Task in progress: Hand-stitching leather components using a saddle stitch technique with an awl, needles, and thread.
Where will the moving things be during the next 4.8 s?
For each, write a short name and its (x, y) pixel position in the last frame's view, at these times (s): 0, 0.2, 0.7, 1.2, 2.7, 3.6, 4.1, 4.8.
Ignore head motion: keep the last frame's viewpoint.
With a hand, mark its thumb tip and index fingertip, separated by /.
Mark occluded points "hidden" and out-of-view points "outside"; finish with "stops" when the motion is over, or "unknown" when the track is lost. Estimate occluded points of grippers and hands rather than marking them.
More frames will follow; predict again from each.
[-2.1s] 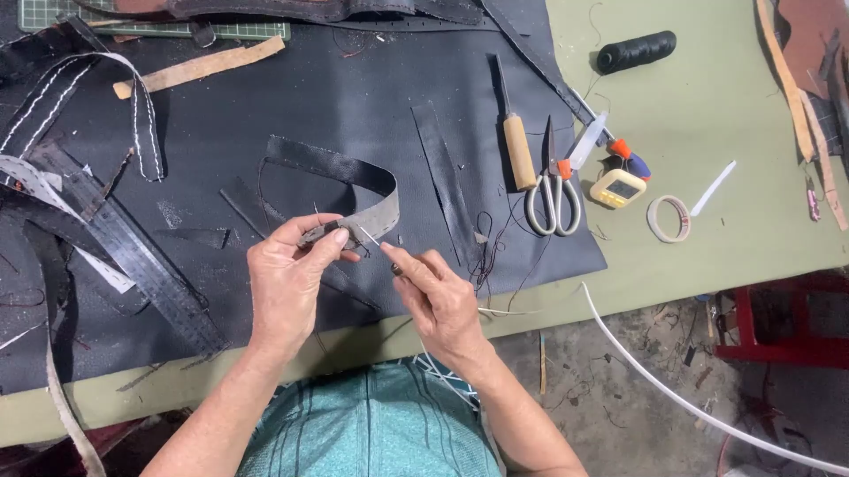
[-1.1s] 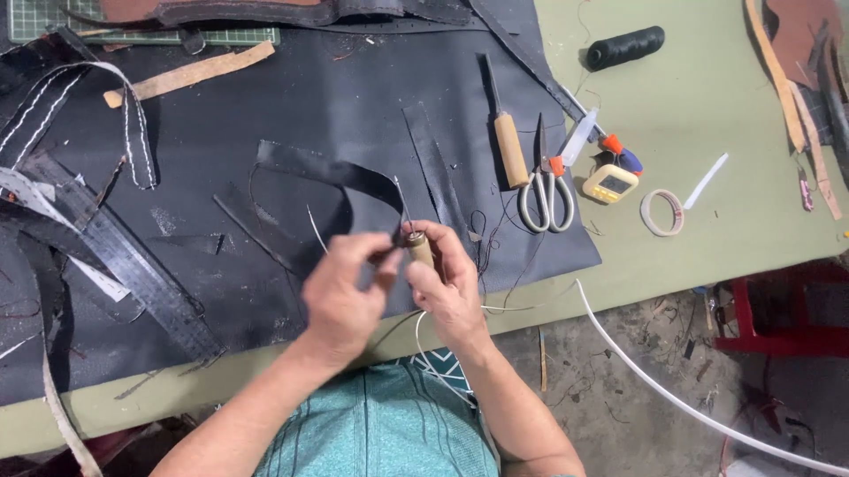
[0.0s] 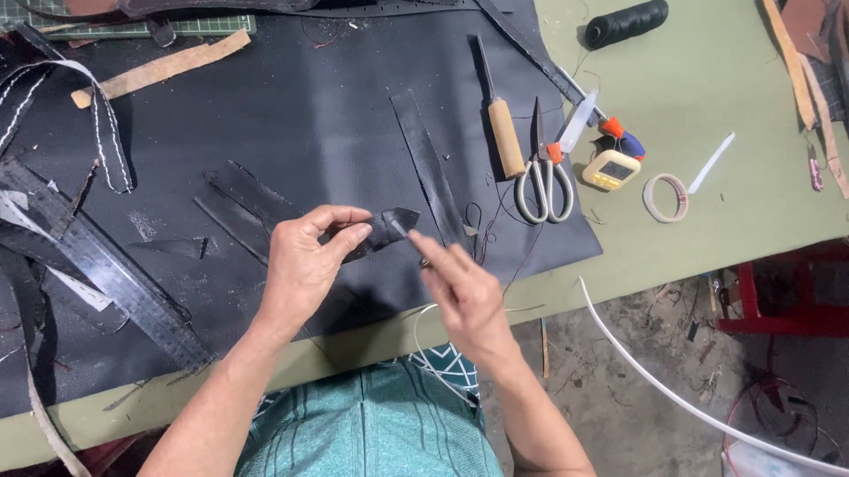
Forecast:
black leather strap with pointed tip: (377, 232) (370, 229) (367, 232) (368, 231) (353, 228) (344, 220) (316, 233) (350, 208)
wooden-handled stitching awl: (426, 261) (407, 261) (403, 261) (403, 261) (399, 245) (388, 244) (382, 246) (386, 238)
left hand: (367, 227)/(368, 217) (360, 223)/(362, 217) (358, 230)/(362, 219) (359, 231)/(362, 221) (347, 215)/(352, 217) (339, 219)/(340, 215) (338, 215)/(337, 216) (337, 211)/(342, 216)
right hand: (431, 270)/(414, 240) (413, 275)/(394, 243) (407, 270)/(390, 239) (407, 271)/(390, 241) (395, 253)/(374, 235) (386, 251)/(366, 200) (378, 252)/(355, 223) (377, 250)/(356, 221)

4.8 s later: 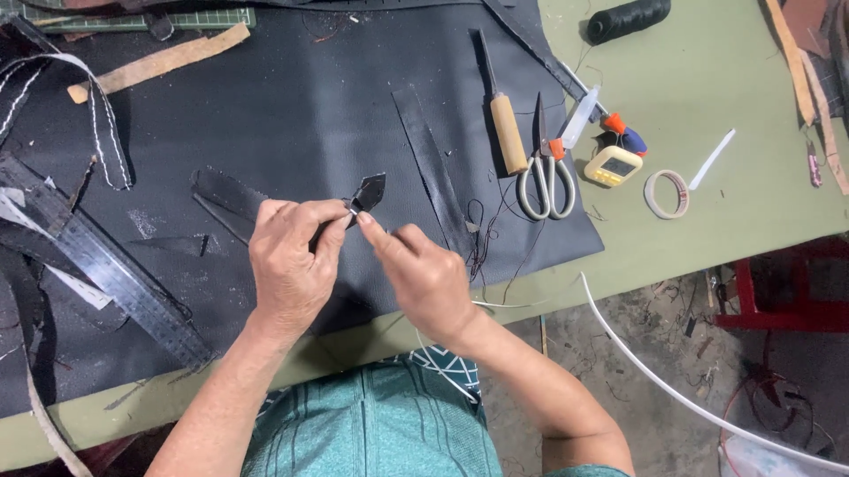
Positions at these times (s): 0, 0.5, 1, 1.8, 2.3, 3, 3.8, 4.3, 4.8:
black leather strap with pointed tip: (356, 205) (356, 201) (357, 205) (360, 207) (359, 193) (362, 200) (366, 245) (355, 234) (373, 228)
wooden-handled stitching awl: (391, 236) (395, 238) (386, 238) (401, 240) (394, 230) (400, 236) (424, 239) (432, 228) (427, 239)
left hand: (343, 209)/(348, 214) (342, 206)/(345, 210) (343, 211)/(345, 212) (347, 214)/(349, 213) (343, 206)/(353, 209) (345, 209)/(353, 216) (356, 218)/(364, 171) (334, 211)/(338, 206) (373, 217)/(377, 218)
right hand: (382, 248)/(361, 219) (393, 239)/(359, 218) (376, 246)/(358, 223) (395, 234)/(364, 220) (385, 238)/(367, 216) (401, 228)/(369, 220) (406, 238)/(393, 210) (424, 226)/(413, 198) (415, 231)/(399, 207)

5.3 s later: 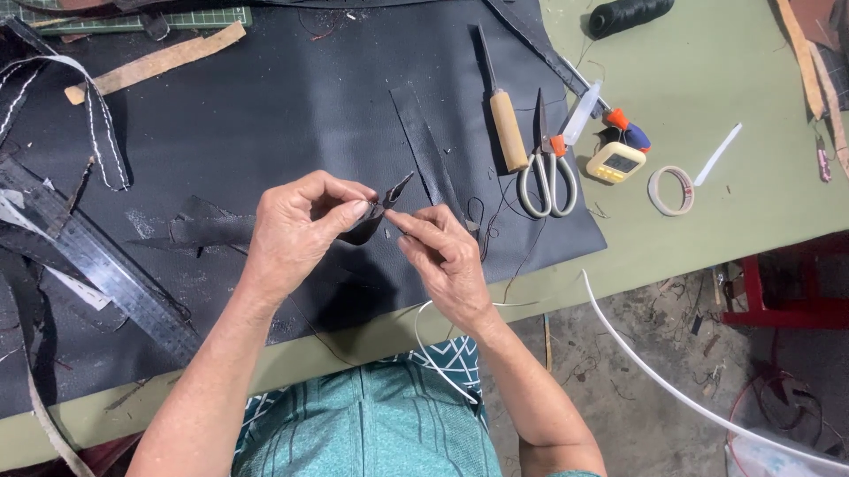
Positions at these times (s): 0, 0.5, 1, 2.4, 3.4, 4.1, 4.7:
black leather strap with pointed tip: (362, 231) (362, 229) (363, 237) (359, 245) (353, 220) (354, 222) (328, 216)
wooden-handled stitching awl: (417, 241) (411, 242) (407, 245) (399, 271) (375, 252) (363, 240) (363, 248)
left hand: (368, 205)/(368, 204) (368, 210)/(373, 197) (360, 219)/(372, 214) (359, 219)/(355, 210) (339, 202)/(337, 192) (341, 201)/(342, 204) (336, 202)/(332, 205)
right hand: (403, 236)/(389, 211) (398, 245)/(387, 218) (397, 245)/(385, 218) (396, 252)/(374, 217) (378, 243)/(364, 209) (382, 235)/(358, 201) (376, 237)/(358, 207)

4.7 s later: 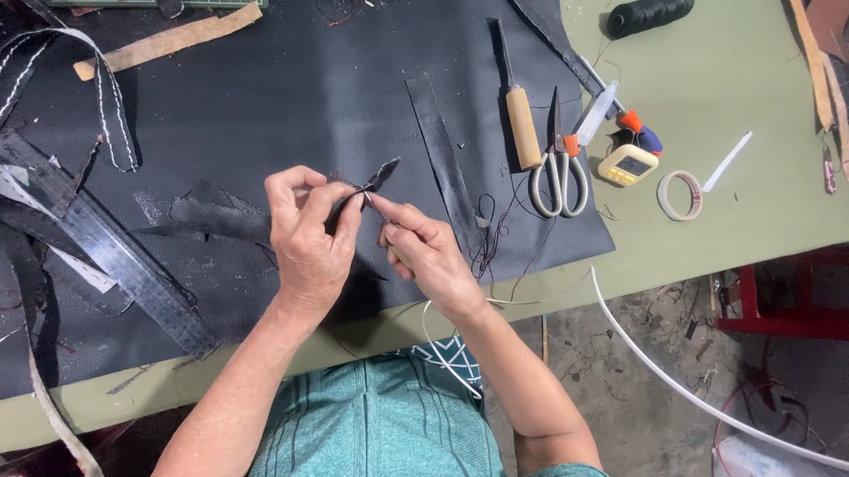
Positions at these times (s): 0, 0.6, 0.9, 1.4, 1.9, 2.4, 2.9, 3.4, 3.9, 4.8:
black leather strap with pointed tip: (342, 205) (330, 213) (328, 212) (349, 200) (331, 197) (352, 204) (349, 194) (376, 215) (378, 231) (355, 211)
wooden-handled stitching awl: (387, 238) (380, 229) (394, 257) (390, 229) (394, 226) (401, 252) (401, 252) (401, 252) (401, 252) (442, 211)
left hand: (352, 191)/(348, 194) (341, 189)/(343, 197) (337, 186)/(340, 195) (335, 183)/(333, 184) (315, 179)/(316, 180) (338, 189)/(336, 191) (329, 183)/(332, 188) (363, 200)/(365, 208) (380, 211)/(382, 213) (347, 190)/(349, 184)
right hand: (389, 229)/(371, 197) (387, 227)/(362, 194) (380, 233)/(361, 198) (389, 225)/(365, 191) (403, 225)/(385, 219) (376, 201)/(390, 154) (380, 209)/(379, 212) (412, 194)/(419, 156) (391, 204)/(394, 200) (423, 206)/(431, 195)

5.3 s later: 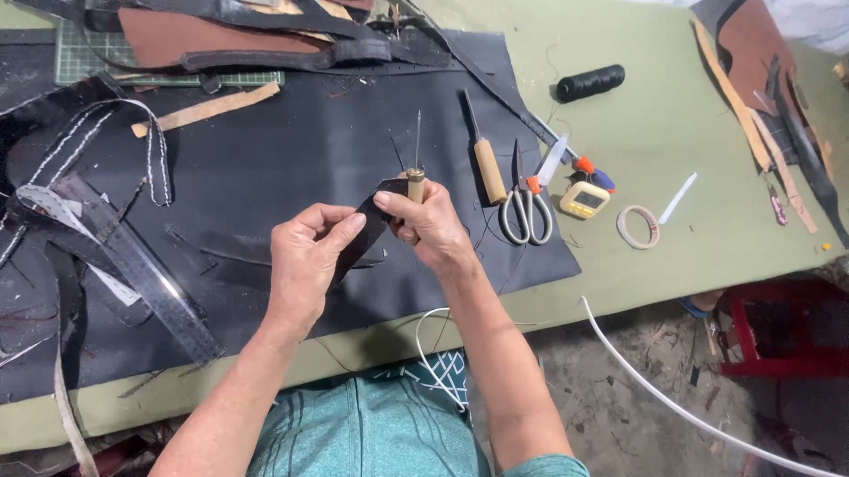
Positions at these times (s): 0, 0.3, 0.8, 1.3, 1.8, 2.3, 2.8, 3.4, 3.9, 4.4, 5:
black leather strap with pointed tip: (363, 232) (365, 241) (349, 237) (339, 222) (345, 230) (349, 236) (353, 240) (349, 237) (352, 239) (367, 250) (383, 249)
wooden-handled stitching awl: (415, 186) (408, 215) (367, 212) (324, 191) (338, 192) (358, 195) (387, 202) (385, 200) (377, 212) (383, 226) (403, 246)
left hand: (360, 215)/(361, 214) (355, 228)/(359, 225) (343, 217)/(340, 214) (331, 209)/(331, 201) (338, 214)/(336, 203) (340, 216)/(340, 210) (341, 222)/(349, 209) (327, 217)/(353, 215) (327, 219)/(354, 221) (350, 228)/(368, 229) (361, 240)/(372, 215)
right hand: (375, 196)/(393, 197) (375, 206)/(394, 208) (387, 208)/(367, 192) (374, 244)/(357, 214) (378, 246)/(360, 214) (382, 249)/(364, 218) (393, 252)/(368, 229) (392, 243)/(370, 228) (390, 254)/(367, 230) (396, 259)/(376, 234) (411, 262)/(391, 254)

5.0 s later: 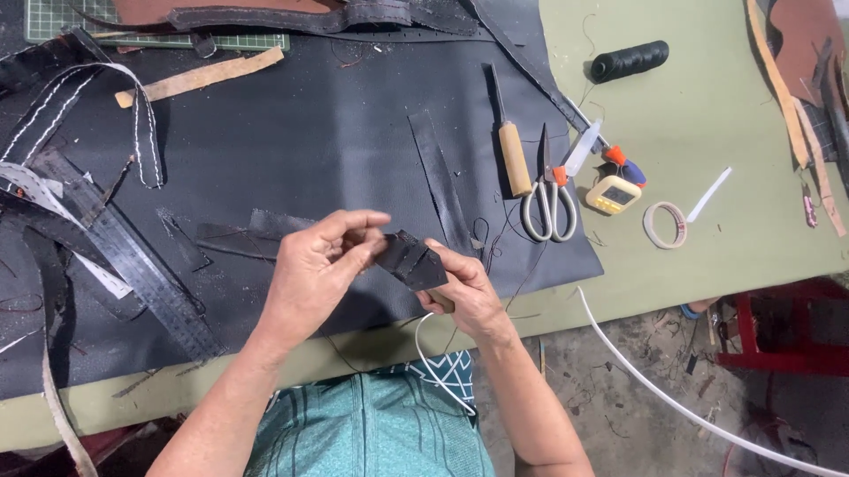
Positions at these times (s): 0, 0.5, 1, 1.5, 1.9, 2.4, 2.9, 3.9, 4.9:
black leather strap with pointed tip: (398, 254) (385, 248) (385, 257) (371, 247) (367, 259) (375, 267) (374, 267) (391, 253) (386, 262)
wooden-handled stitching awl: (440, 299) (443, 293) (431, 290) (411, 268) (400, 269) (408, 292) (407, 293) (433, 293) (426, 308)
left hand: (375, 248)/(389, 221) (361, 231)/(369, 226) (374, 238)/(388, 241) (393, 268)/(364, 235) (357, 246)/(369, 239) (362, 248)/(378, 250) (358, 245)/(375, 245) (350, 250)/(355, 243) (367, 238)/(373, 234)
right hand: (428, 270)/(407, 260) (430, 267)/(411, 267) (422, 272)/(399, 259) (416, 268)/(400, 244) (398, 284)/(382, 249) (405, 288)/(379, 255) (405, 282)/(378, 255) (422, 266)/(410, 279) (420, 285)/(399, 275)

